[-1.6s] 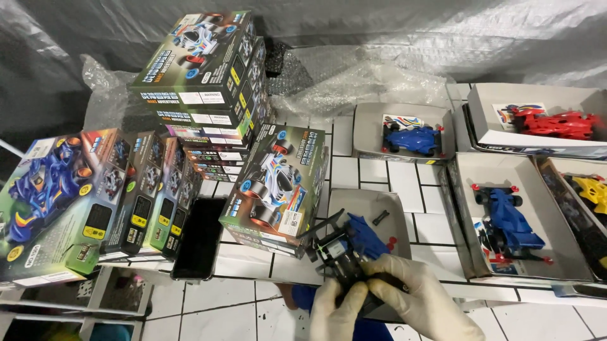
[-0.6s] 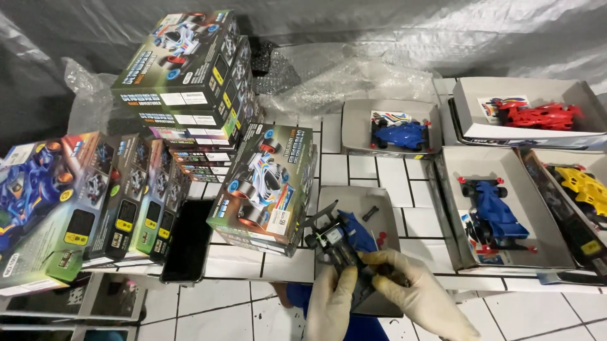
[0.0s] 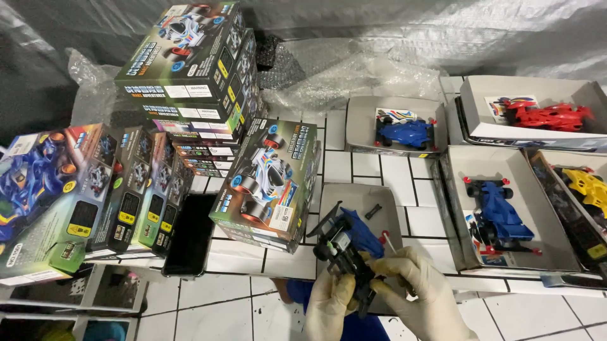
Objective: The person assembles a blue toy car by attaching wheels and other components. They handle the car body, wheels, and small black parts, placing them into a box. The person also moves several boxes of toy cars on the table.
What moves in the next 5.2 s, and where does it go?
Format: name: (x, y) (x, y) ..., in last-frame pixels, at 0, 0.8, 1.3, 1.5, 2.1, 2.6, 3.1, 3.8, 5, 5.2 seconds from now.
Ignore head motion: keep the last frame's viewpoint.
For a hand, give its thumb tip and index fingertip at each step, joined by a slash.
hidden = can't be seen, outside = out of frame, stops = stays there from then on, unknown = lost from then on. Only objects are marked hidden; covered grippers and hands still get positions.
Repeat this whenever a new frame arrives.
black toy car chassis: (347, 258) (348, 280) (348, 290) (342, 289) (342, 270) (346, 281) (339, 271) (338, 273) (348, 265) (336, 263)
small screwdriver: (402, 275) (410, 300) (400, 301) (397, 299) (405, 275) (398, 274) (390, 273) (378, 269) (385, 268) (385, 266)
black toy wheel: (322, 252) (323, 305) (324, 334) (315, 326) (325, 300) (343, 317) (324, 308) (328, 312) (321, 276) (303, 269)
right hand: (373, 284)/(376, 267) (397, 298)/(387, 286) (382, 297)/(382, 297) (383, 296)/(384, 300) (387, 272)/(380, 263) (388, 256)/(371, 254) (367, 271)/(365, 241) (360, 274)/(361, 261) (359, 294)/(368, 254) (356, 295)/(360, 260)

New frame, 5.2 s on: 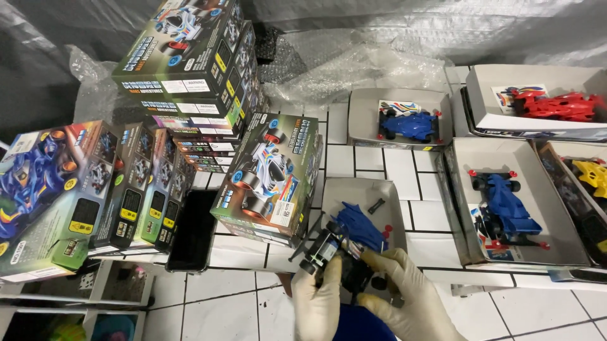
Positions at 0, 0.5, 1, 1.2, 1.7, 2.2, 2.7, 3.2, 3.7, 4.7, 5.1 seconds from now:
black toy car chassis: (341, 260) (356, 283) (356, 281) (359, 275) (353, 281) (349, 274) (368, 257) (376, 247) (392, 236) (345, 256) (345, 255)
small screwdriver: (391, 263) (391, 258) (375, 251) (371, 240) (395, 219) (389, 244) (398, 248) (401, 239) (419, 230) (366, 272) (368, 269)
black toy wheel: (308, 266) (331, 269) (325, 275) (326, 266) (319, 276) (317, 268) (318, 266) (312, 275) (302, 276) hidden hidden
left hand: (338, 261)/(328, 251) (359, 283)/(351, 274) (344, 264)/(343, 254) (344, 260)/(337, 254) (332, 260)/(322, 255) (333, 258)/(328, 252) (332, 260)/(335, 247) (323, 264)/(331, 260) (315, 264)/(320, 263) (331, 256)/(333, 249) (326, 258)/(339, 274)
right hand: (362, 292)/(366, 258) (366, 257)/(361, 250) (358, 253)/(357, 252) (355, 243)/(353, 245) (398, 201)/(382, 207) (372, 248)/(363, 232) (372, 245)/(381, 254) (375, 234)/(382, 244) (395, 229)/(413, 244) (345, 272)/(348, 239) (347, 271)/(352, 234)

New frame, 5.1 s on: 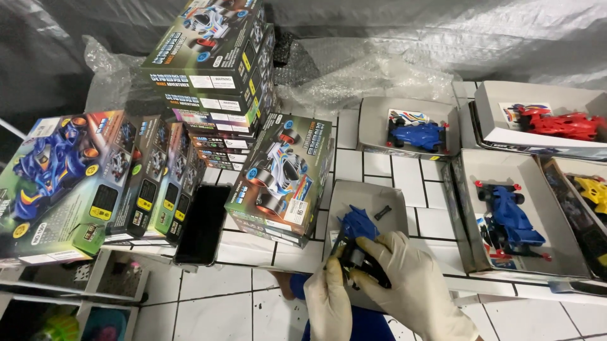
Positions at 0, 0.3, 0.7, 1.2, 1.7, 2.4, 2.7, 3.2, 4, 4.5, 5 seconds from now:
black toy car chassis: (353, 258) (353, 257) (341, 252) (340, 250) (342, 252) (362, 240) (360, 234) (364, 239) (369, 238) (368, 240) (371, 228)
small screwdriver: (376, 272) (379, 270) (391, 256) (390, 252) (399, 254) (413, 256) (421, 258) (384, 263) (379, 265) (386, 271) (377, 270)
left hand: (334, 260)/(345, 276) (345, 259)/(350, 253) (340, 258)/(346, 262) (341, 259)/(342, 272) (340, 261)/(342, 275) (343, 261)/(345, 250) (340, 260)/(333, 242) (348, 261)/(344, 244) (343, 259)/(336, 248) (348, 260)/(342, 247) (346, 263)/(343, 243)
right hand: (355, 273)/(361, 238) (361, 275)/(364, 239) (353, 261)/(351, 232) (357, 259)/(351, 230) (364, 262)/(354, 235) (395, 249)/(387, 236) (397, 247)/(393, 233) (366, 254)/(368, 252) (363, 259)/(367, 235) (373, 260)/(380, 234) (365, 261)/(374, 236)

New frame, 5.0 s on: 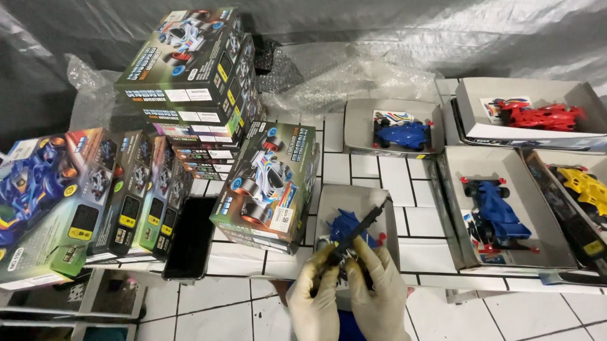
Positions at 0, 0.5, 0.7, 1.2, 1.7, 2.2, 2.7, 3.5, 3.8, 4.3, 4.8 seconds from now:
black toy car chassis: (357, 233) (350, 239) (355, 239) (351, 243) (373, 255) (385, 252) (383, 247) (390, 251) (384, 249) (385, 249) (349, 237)
small screwdriver: (365, 275) (362, 274) (368, 274) (367, 268) (385, 277) (394, 283) (397, 281) (409, 282) (407, 280) (413, 279) (413, 276)
left hand: (334, 269)/(329, 250) (327, 268)/(321, 249) (330, 273)/(327, 253) (333, 275)/(327, 257) (354, 280)/(352, 265) (359, 285)/(361, 268) (360, 279)/(364, 263) (366, 281)/(365, 256) (368, 282)/(370, 258) (373, 283)/(370, 260) (340, 267)/(331, 251)
right hand: (353, 266)/(359, 241) (345, 260)/(353, 241) (351, 258)/(362, 244) (351, 254)/(352, 244) (367, 259)/(370, 250) (376, 262)/(383, 253) (379, 262)/(386, 254) (393, 268)/(396, 268) (388, 265)/(390, 260) (393, 268)/(393, 263) (394, 268)/(386, 256)

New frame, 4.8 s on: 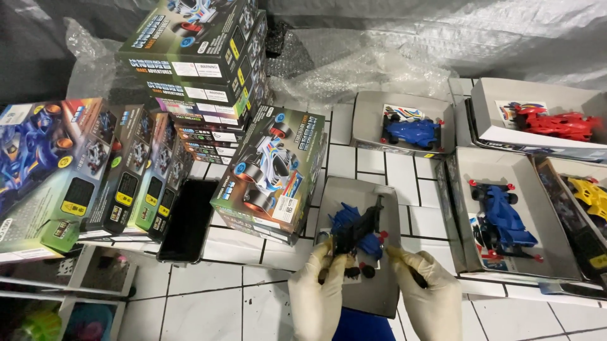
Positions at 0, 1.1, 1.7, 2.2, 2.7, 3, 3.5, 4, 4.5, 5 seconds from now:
small screwdriver: (415, 275) (388, 245) (364, 255) (330, 245) (375, 252) (362, 249) (342, 270) (361, 277) (376, 269) (384, 271)
black toy wheel: (322, 276) (314, 266) (298, 268) (297, 271) (312, 270) (318, 269) (322, 269) (326, 269) (331, 269) (344, 270)
left hand: (341, 260)/(332, 243) (325, 254)/(314, 237) (299, 259)/(312, 236) (308, 252)/(322, 240) (305, 241)/(329, 236) (317, 261)/(332, 236) (325, 272)/(327, 231) (339, 278)/(321, 228) (345, 266)/(347, 257) (358, 272)/(356, 266)
right hand: (396, 265)/(389, 252) (378, 247)/(376, 229) (353, 250)/(351, 246) (321, 247)/(330, 239) (353, 258)/(348, 239) (348, 261)/(352, 240) (328, 284)/(334, 269) (344, 279)/(348, 270) (359, 265)/(357, 253) (373, 270)/(370, 254)

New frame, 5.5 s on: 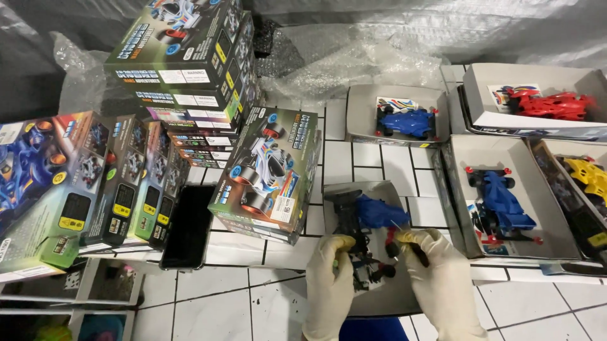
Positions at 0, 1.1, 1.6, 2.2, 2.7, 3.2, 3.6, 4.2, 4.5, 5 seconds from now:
small screwdriver: (417, 252) (392, 252) (417, 253) hidden hidden hidden hidden hidden hidden hidden
black toy wheel: (337, 263) (343, 270) (363, 274) (354, 270) (346, 266) (358, 269) (356, 263) (366, 256) (366, 258) (372, 264)
left hand: (343, 255)/(353, 245) (365, 264)/(360, 261) (372, 281)/(364, 277) (338, 304)/(339, 303) (351, 273)/(350, 254) (365, 270)/(356, 257) (360, 268)/(353, 263) (368, 267)/(362, 262) (368, 268)/(363, 265) (377, 272)/(369, 270)
right hand: (409, 251)/(404, 236) (393, 277)/(369, 241) (386, 257)/(383, 266) (447, 211)/(411, 207) (389, 245)/(377, 232) (368, 274)/(366, 256) (362, 271)/(366, 257) (375, 268)/(376, 253) (379, 268)/(377, 252) (381, 271)/(383, 264)

